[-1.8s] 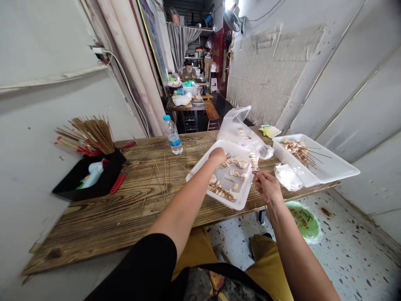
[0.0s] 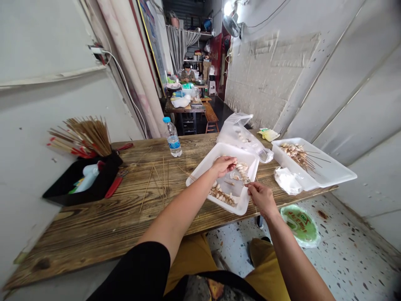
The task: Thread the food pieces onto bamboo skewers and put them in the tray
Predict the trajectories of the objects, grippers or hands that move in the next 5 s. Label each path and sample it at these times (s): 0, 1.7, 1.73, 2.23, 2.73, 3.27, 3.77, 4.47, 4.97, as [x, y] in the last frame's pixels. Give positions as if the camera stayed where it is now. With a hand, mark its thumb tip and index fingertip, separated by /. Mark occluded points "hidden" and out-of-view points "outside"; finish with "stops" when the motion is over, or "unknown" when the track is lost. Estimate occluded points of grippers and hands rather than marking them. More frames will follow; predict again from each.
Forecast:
bamboo skewer with mushroom pieces: [242, 174] [242, 171] [242, 171] [241, 171] [243, 169] [268, 160] hidden hidden hidden

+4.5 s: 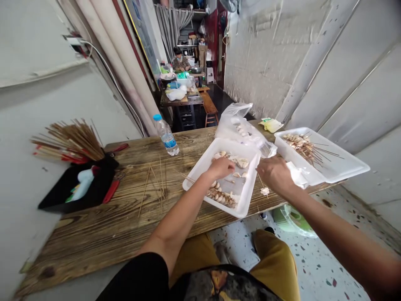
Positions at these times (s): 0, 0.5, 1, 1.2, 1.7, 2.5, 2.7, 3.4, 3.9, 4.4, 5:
bamboo skewer with mushroom pieces: hidden [225, 194] [226, 193] [239, 168] [240, 134] [237, 142] [235, 142] [225, 146] [226, 136] [336, 111] [334, 148]
left hand: [233, 171]/[234, 172] [217, 190]/[217, 192] [218, 196]/[220, 192] [231, 176]/[230, 173] [239, 147]/[243, 145] [236, 150]/[235, 148] [235, 150]/[234, 150] [224, 143]/[228, 150] [217, 145]/[226, 150] [233, 152]/[236, 156] [243, 157]/[241, 161]
right hand: [259, 166]/[262, 172] [251, 191]/[251, 195] [248, 198]/[244, 201] [242, 192]/[236, 193] [235, 162]/[230, 169] [232, 167]/[229, 170] [231, 168]/[229, 170] [228, 171]/[227, 174] [238, 161]/[234, 163] [351, 138]/[343, 138] [371, 153]/[362, 155]

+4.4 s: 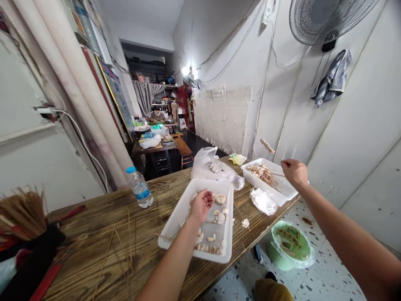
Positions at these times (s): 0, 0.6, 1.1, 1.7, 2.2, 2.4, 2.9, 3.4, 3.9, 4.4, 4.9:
bamboo skewer with mushroom pieces: [268, 147] [281, 170] [286, 184] stops
small bunch of mushroom skewers: [209, 249] [209, 249] [209, 249] [209, 249] [209, 249] [209, 249] [203, 244] [210, 192] [208, 182] [212, 181] [220, 185]
left hand: [207, 190]/[211, 194] [216, 193]/[216, 197] [221, 195]/[219, 203] [219, 194]/[217, 203] [194, 208]/[193, 207] [184, 239]/[182, 239] [184, 247]/[183, 247] [205, 202]/[201, 204] [209, 196]/[207, 199] [210, 198]/[208, 199] [215, 200]/[213, 203]
right hand: [283, 163]/[280, 163] [301, 170]/[298, 173] unknown

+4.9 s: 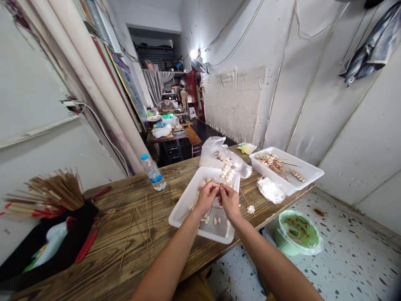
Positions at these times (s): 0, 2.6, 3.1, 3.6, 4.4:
small bunch of mushroom skewers: [227, 173] [292, 174] stops
left hand: [221, 186]/[219, 189] [200, 185]/[205, 182] unknown
right hand: [220, 186]/[216, 189] [266, 145]/[265, 151] [203, 215]/[205, 217] [206, 207]/[208, 209] [216, 196]/[213, 197]

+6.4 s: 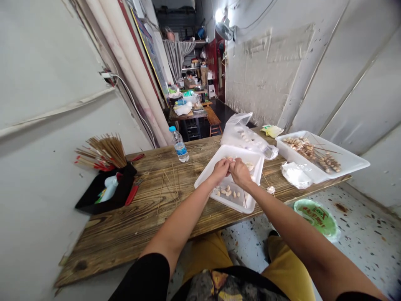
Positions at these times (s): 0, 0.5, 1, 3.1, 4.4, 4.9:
left hand: [234, 157]/[230, 165] [230, 161]/[228, 165] [222, 155]/[227, 166] [224, 159]/[225, 162] [231, 163]/[229, 173] [227, 161]/[228, 166]
right hand: [231, 158]/[233, 161] [237, 166]/[234, 168] [227, 162]/[226, 166] [228, 157]/[227, 162] [230, 168]/[228, 167] [230, 169]/[232, 164]

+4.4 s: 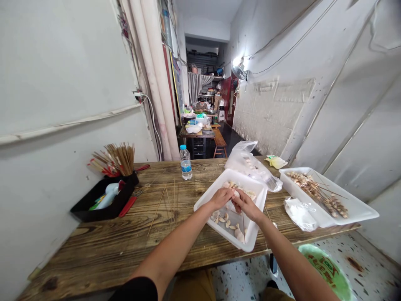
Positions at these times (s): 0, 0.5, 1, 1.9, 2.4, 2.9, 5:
right hand: [232, 195]/[230, 193] [232, 196]/[234, 191] [233, 191]/[233, 190] [233, 185]/[236, 192] [237, 188]/[239, 196] unknown

